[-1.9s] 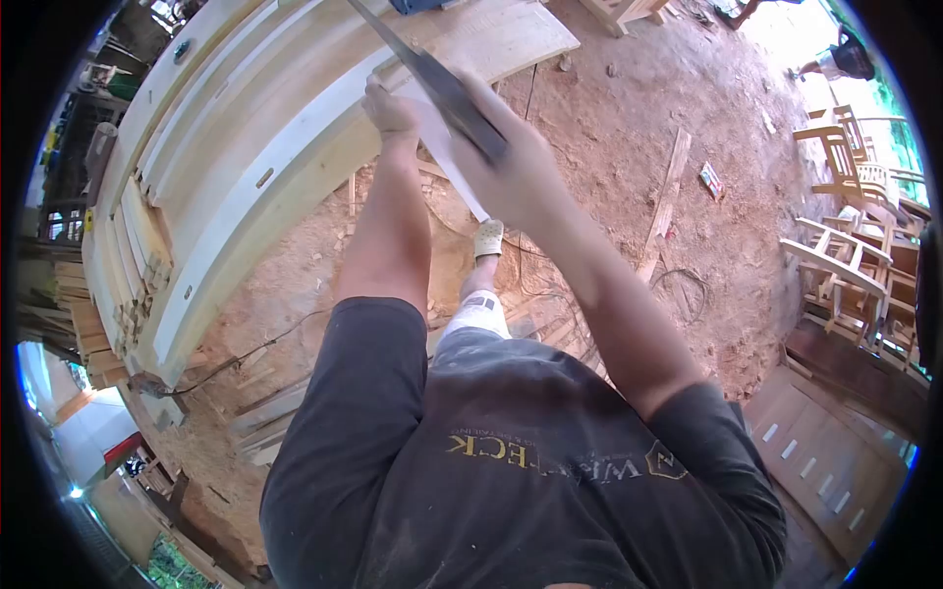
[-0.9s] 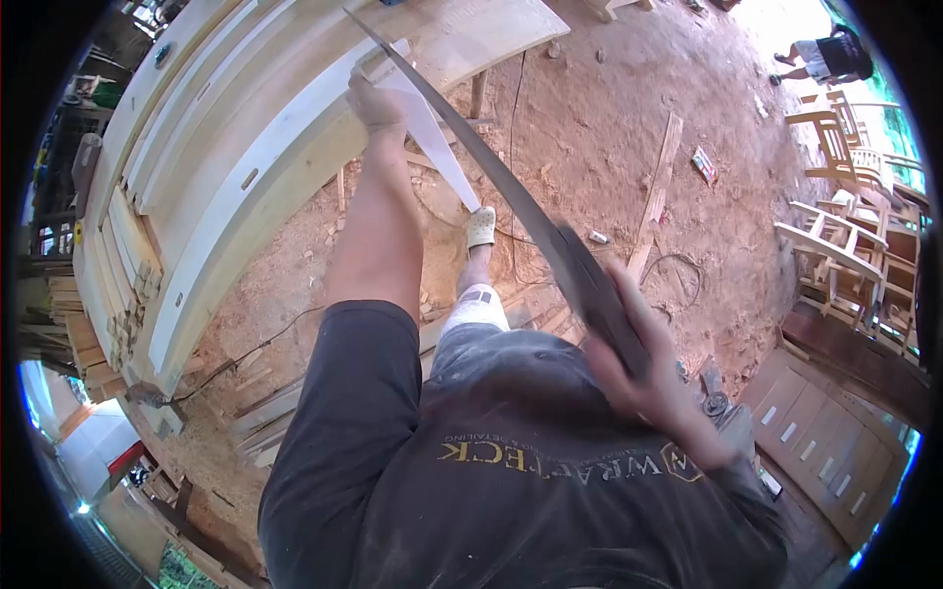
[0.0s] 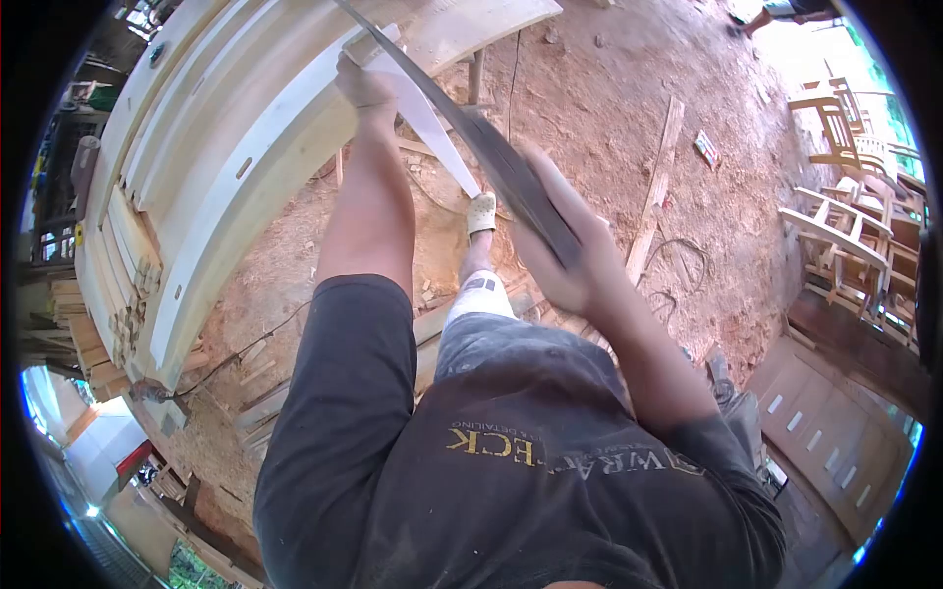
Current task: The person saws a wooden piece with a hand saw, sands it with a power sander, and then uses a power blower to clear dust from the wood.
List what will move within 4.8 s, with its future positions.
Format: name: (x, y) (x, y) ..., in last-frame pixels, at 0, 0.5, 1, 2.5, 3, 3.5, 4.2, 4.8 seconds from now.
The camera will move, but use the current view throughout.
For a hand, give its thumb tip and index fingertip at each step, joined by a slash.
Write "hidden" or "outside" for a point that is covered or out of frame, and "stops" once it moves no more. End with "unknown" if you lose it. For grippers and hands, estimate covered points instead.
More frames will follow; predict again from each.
hand saw: (457, 118) (440, 103) (439, 82) (491, 59) outside (250, 32) (199, 110) (206, 106)
long wooden rail with tenon ends: (430, 130) (421, 122) (420, 122) (413, 153) (446, 140) (434, 170) (446, 519) (394, 403)
left hand: (369, 36)/(376, 33) (363, 39)/(373, 36) (357, 38)/(367, 31) (349, 68)/(383, 63) (393, 55)/(376, 53) (397, 149)/(373, 158) (369, 546)/(377, 558) (376, 425)/(365, 443)
right hand: (520, 224)/(528, 143) (502, 198)/(508, 118) (509, 197)/(505, 117) (566, 162)/(571, 91) (624, 65)/(620, 35) outside (257, 40)/(245, 75) (230, 76)/(219, 111)

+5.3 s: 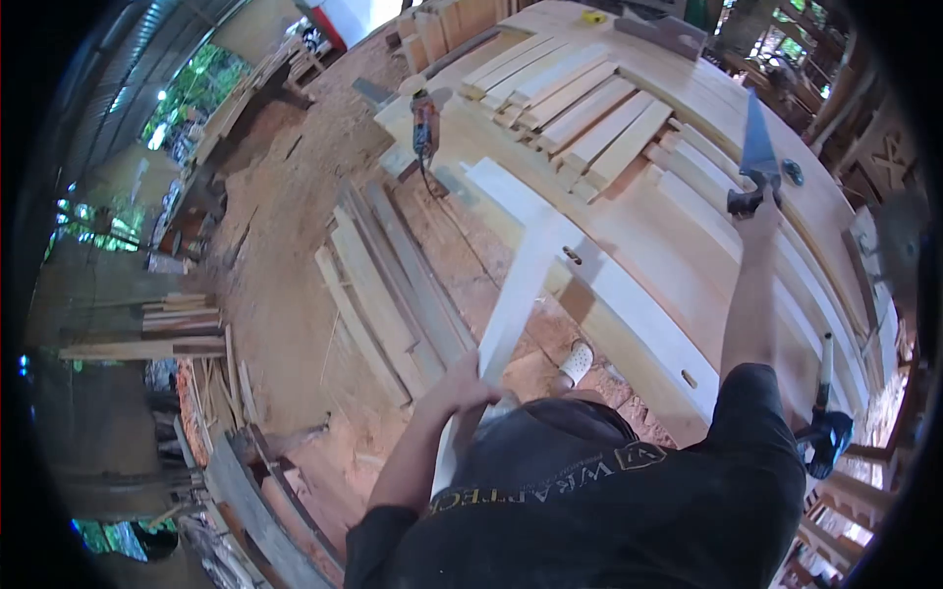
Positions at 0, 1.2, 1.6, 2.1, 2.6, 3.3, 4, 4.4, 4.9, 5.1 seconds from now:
long wooden rail with tenon ends: (504, 324) (610, 284) (610, 284) (610, 284) (610, 284) (594, 268) (605, 283) (610, 285) stops
orange and black power sander: (424, 125) (424, 108) (416, 127) (639, 360) (671, 531) (698, 516) (715, 477) (720, 486) (719, 478) (718, 474)
left hand: (499, 391)/(485, 363) (445, 125)/(432, 127) (428, 136)/(422, 132) (575, 363)/(600, 348) (629, 489)/(628, 479) (670, 372)/(686, 357) (671, 376)/(684, 360) (676, 364)/(683, 363) (675, 369)/(684, 362) (672, 375)/(684, 360)
right hand: (767, 185)/(756, 181) (624, 423)/(643, 432) (568, 328)/(585, 329) (618, 357)/(625, 329) (677, 530)/(681, 517) (692, 510)/(696, 510) (702, 468)/(711, 477) (711, 475)/(715, 486) (706, 469)/(713, 479) (707, 466)/(714, 474)

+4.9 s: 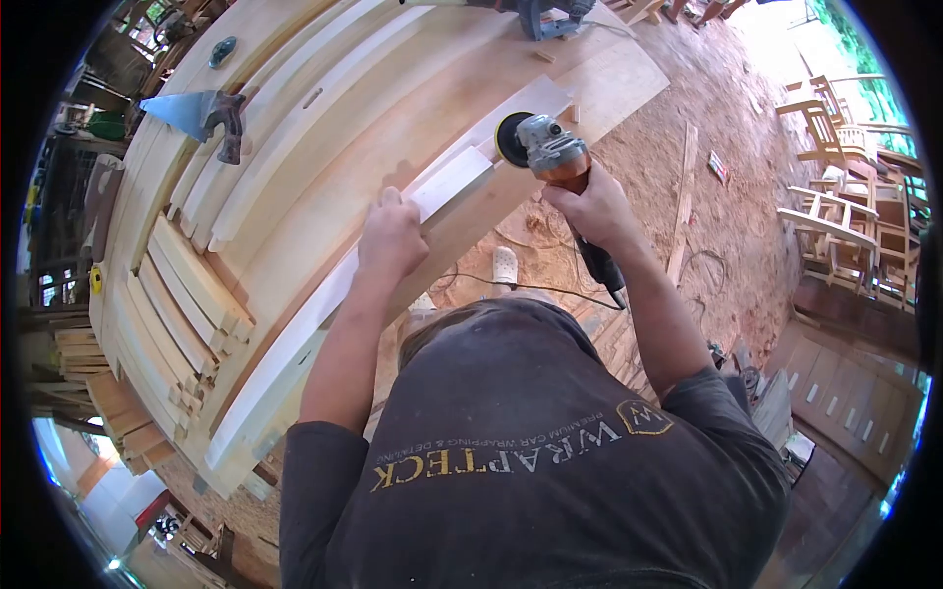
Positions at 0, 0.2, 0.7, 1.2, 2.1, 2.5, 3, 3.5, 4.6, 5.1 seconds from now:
long wooden rail with tenon ends: (342, 280) (342, 280) (331, 286) (322, 268) (322, 269) (322, 274) (328, 286) (335, 302) (350, 265) (334, 271)
orange and black power sander: (563, 169) (556, 174) (606, 174) (581, 185) (570, 161) (557, 172) (638, 186) (663, 224) (653, 237) (573, 187)
left hand: (416, 231)/(409, 217) (425, 232)/(407, 217) (420, 223)/(409, 204) (430, 214)/(405, 209) (436, 213)/(408, 203) (433, 211)/(408, 202) (262, 295)/(253, 322) (206, 433)/(208, 420) (364, 277)/(337, 278) (462, 192)/(427, 183)
right hand: (547, 189)/(566, 168) (543, 191)/(559, 169) (587, 175)/(588, 171) (564, 195)/(573, 182) (546, 172)/(561, 160) (534, 183)/(548, 170) (634, 172)/(626, 172) (671, 210)/(659, 211) (645, 231)/(640, 224) (554, 191)/(560, 181)

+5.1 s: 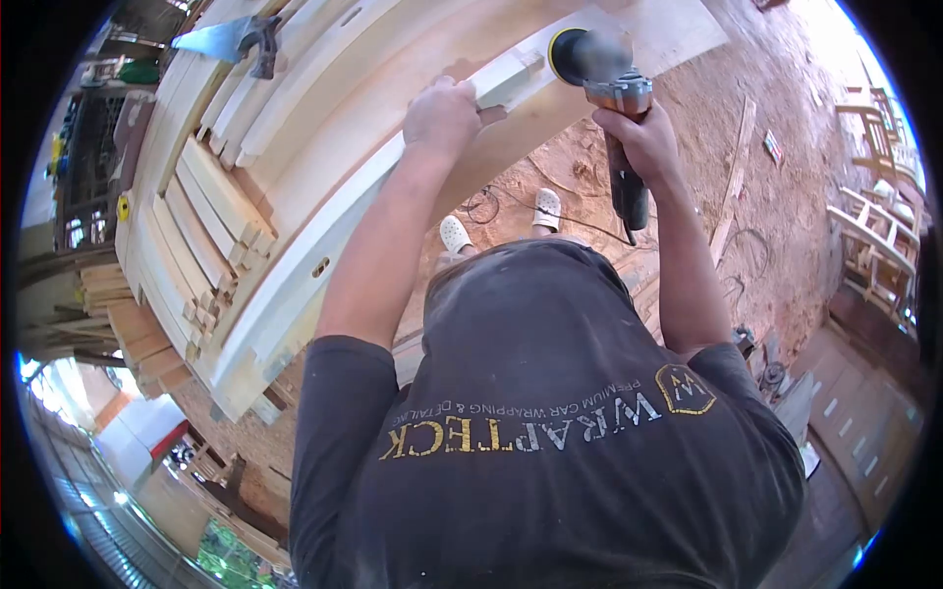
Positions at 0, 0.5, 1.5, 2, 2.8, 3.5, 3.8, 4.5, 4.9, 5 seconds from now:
long wooden rail with tenon ends: (361, 184) (365, 179) (358, 192) (356, 193) (381, 190) (392, 199) (388, 203) (377, 204) (356, 178) (353, 181)
orange and black power sander: (622, 110) (607, 85) (595, 84) (592, 87) (653, 123) (608, 118) (625, 110) (620, 112) (655, 138) (647, 131)
left hand: (502, 107)/(465, 96) (501, 107)/(465, 97) (495, 109)/(466, 95) (499, 108)/(466, 96) (462, 132)/(455, 114) (466, 133)/(463, 120) (472, 137)/(469, 123) (465, 139)/(461, 121) (503, 86)/(485, 61) (535, 100)/(516, 79)
right hand: (600, 110)/(608, 104) (581, 90)/(590, 78) (575, 88)/(584, 84) (574, 90)/(581, 86) (636, 119)/(641, 110) (588, 126)/(601, 116) (602, 106)/(610, 105) (606, 110)/(610, 111) (655, 103)/(643, 103) (645, 99)/(633, 94)

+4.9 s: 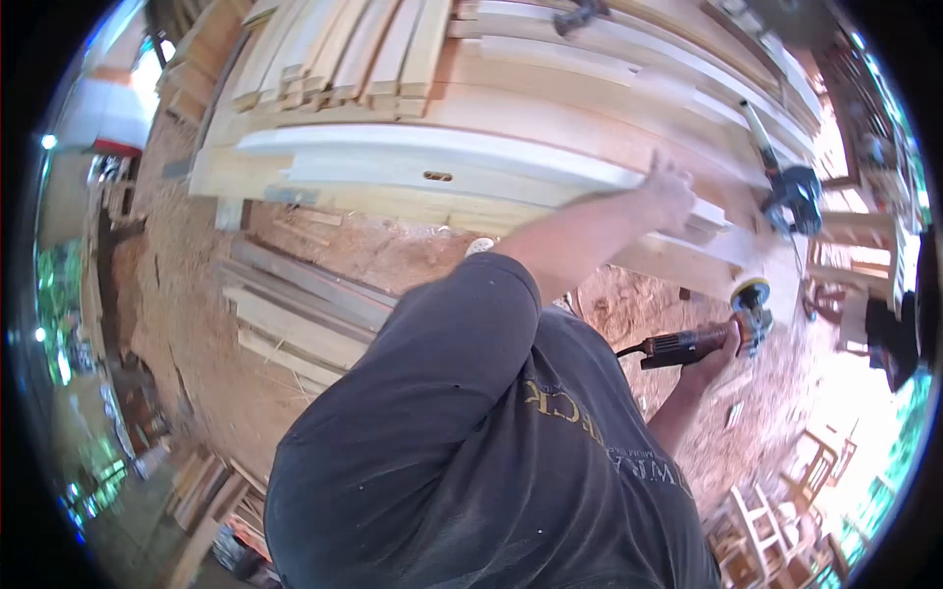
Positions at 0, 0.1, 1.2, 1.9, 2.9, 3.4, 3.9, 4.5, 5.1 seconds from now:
orange and black power sander: (715, 339) (715, 331) (239, 181) (234, 145) (238, 152) stops
blue power blower: (793, 196) (793, 196) (793, 196) (793, 196) (791, 195) (788, 174) (799, 217) (816, 310) (803, 330)
left hand: (674, 224)/(679, 199) (686, 253)/(685, 229) (282, 215)/(272, 217) (246, 152)/(239, 163) (348, 320)/(337, 324) (355, 311)/(357, 312) (280, 284)/(290, 286) (382, 76)/(368, 78) (464, 107)/(455, 101)
right hand: (734, 321)/(726, 314) (733, 314)/(726, 305) (349, 250)/(352, 214) (514, 270)/(508, 265) (781, 193)/(778, 196) (768, 194)/(783, 188) (780, 239)/(781, 235) (788, 318)/(778, 307) (780, 340)/(775, 335)

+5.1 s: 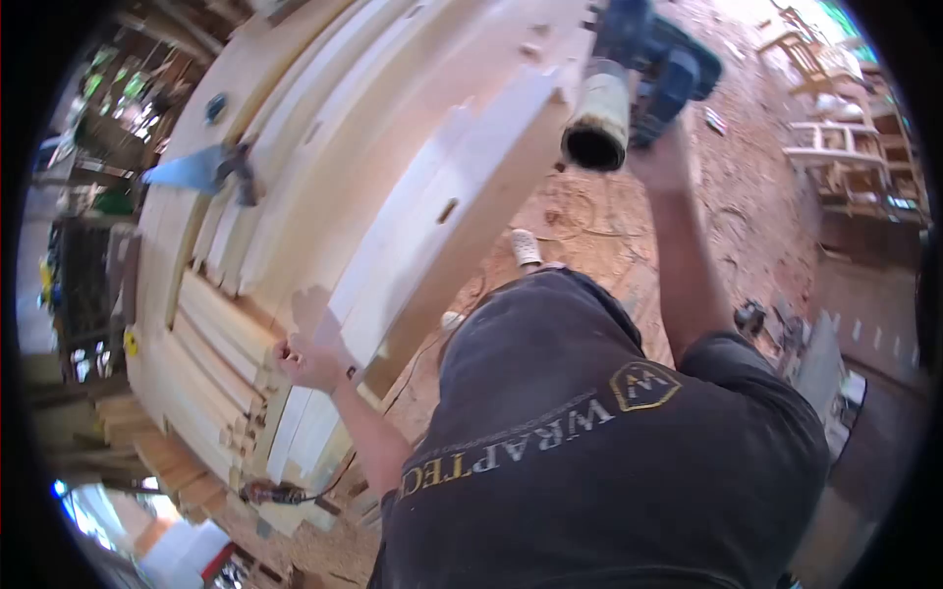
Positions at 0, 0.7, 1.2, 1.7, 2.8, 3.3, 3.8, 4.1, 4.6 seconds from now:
blue power blower: (645, 66) (715, 49) (716, 79) (597, 117) (595, 231) (656, 226) (640, 229) (597, 250) (617, 233)
left hand: (293, 331)/(287, 334) (339, 304)/(329, 307) (498, 295)/(498, 289) (495, 297)/(489, 299) (509, 235)/(500, 243) (594, 299)/(581, 314) (657, 233)/(625, 236) (604, 233)/(586, 230) (614, 218)/(596, 219)
right hand: (649, 89)/(640, 95) (705, 70)/(697, 72) (746, 103)/(742, 96) (624, 151)/(607, 141) (610, 244)/(603, 251) (666, 225)/(669, 227) (637, 247)/(649, 237) (665, 309)/(667, 302) (655, 345)/(657, 333)

